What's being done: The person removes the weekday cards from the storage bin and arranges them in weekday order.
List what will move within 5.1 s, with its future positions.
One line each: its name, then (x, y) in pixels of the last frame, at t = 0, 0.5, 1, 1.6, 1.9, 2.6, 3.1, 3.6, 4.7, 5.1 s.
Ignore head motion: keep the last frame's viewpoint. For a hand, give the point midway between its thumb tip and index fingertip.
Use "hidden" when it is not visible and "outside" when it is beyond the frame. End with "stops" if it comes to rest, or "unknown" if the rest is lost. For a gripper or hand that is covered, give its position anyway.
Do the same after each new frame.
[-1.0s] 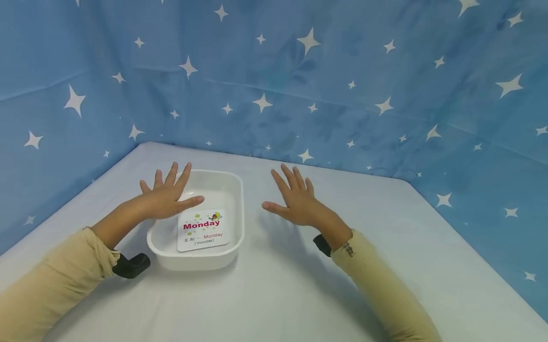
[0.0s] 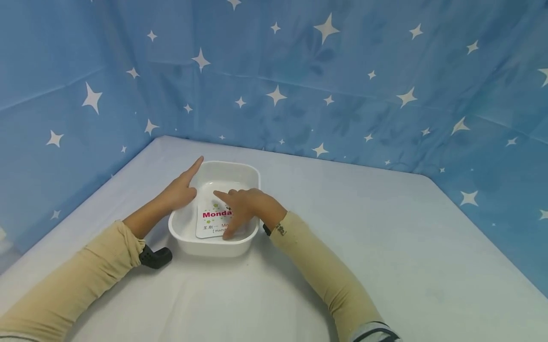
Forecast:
Monday flashcard: (216, 217) (215, 218) (216, 218) (219, 216) (217, 202) (274, 170) (280, 191) (278, 200) (274, 205) (276, 206)
right hand: (221, 215) (220, 213) (219, 217) (225, 216) (223, 202) (281, 172) (289, 191) (285, 200) (279, 206) (260, 170)

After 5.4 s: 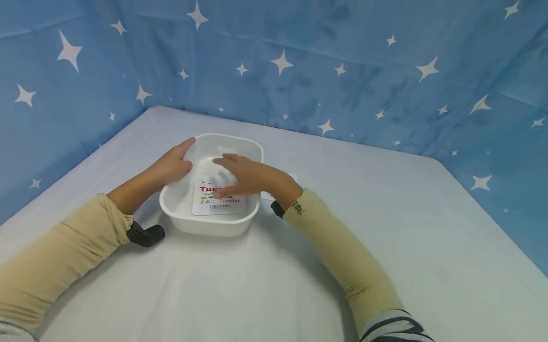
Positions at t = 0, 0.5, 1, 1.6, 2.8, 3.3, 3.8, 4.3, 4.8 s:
Tuesday flashcard: (219, 195) (217, 196) (217, 199) (215, 193) (301, 158) (322, 180) (322, 188) stops
right hand: (221, 175) (223, 193) (223, 196) (223, 190) (312, 165) (333, 185) (331, 194) stops

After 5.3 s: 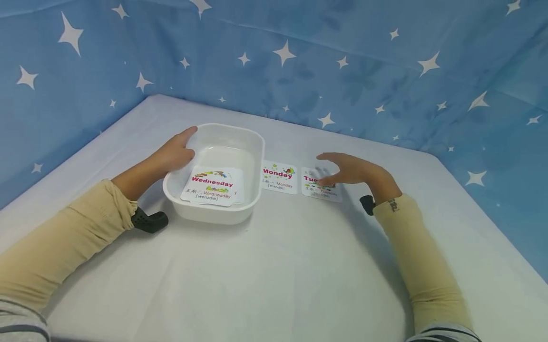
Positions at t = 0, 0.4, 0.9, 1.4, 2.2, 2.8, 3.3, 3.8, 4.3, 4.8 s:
Wednesday flashcard: (211, 186) (211, 186) (212, 187) (211, 186) (211, 186) (213, 184) (218, 168) (241, 150) (281, 162) (308, 163)
right hand: (320, 171) (268, 148) (219, 183) (218, 186) (214, 191) (215, 190) (224, 171) (254, 155) (289, 166) (316, 168)

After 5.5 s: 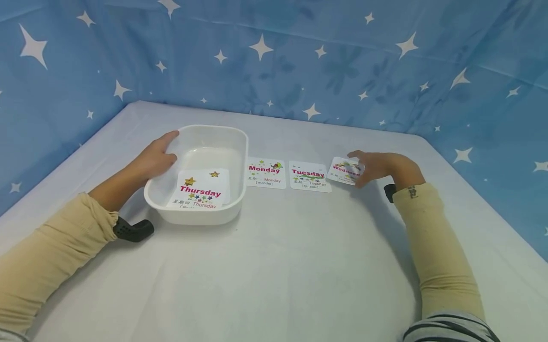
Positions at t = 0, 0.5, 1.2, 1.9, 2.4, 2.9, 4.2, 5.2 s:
Wednesday flashcard: (346, 171) (351, 180) stops
Thursday flashcard: (200, 190) (200, 190) (200, 190) (200, 190) (200, 190) (196, 190) (197, 186) (226, 155)
right hand: (355, 172) (355, 182) (356, 183) (275, 150) (209, 155) (209, 188) (209, 193) (238, 158)

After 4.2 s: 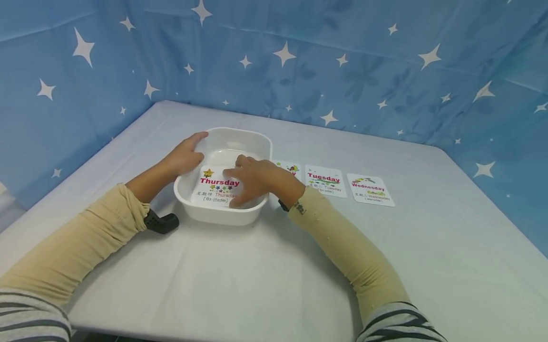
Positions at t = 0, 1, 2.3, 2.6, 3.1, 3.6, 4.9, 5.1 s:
Thursday flashcard: (219, 183) (248, 156) (278, 207) (278, 208) (277, 208) (278, 208) (275, 214) (275, 214)
right hand: (229, 191) (260, 159) (289, 213) (290, 213) (290, 213) (290, 212) (216, 183) (215, 183)

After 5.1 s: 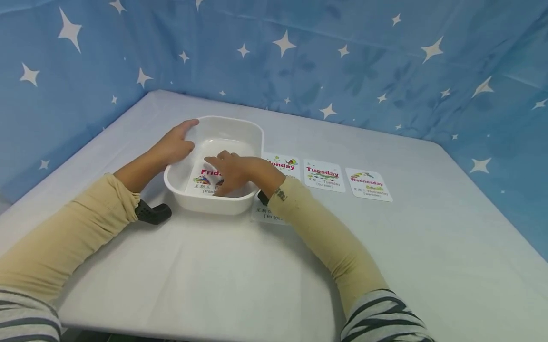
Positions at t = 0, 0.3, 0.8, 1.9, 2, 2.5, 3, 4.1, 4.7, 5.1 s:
Friday flashcard: (214, 177) (214, 177) (211, 177) (214, 174) (216, 173) (226, 168) (225, 171) (225, 180) (226, 181) (222, 179)

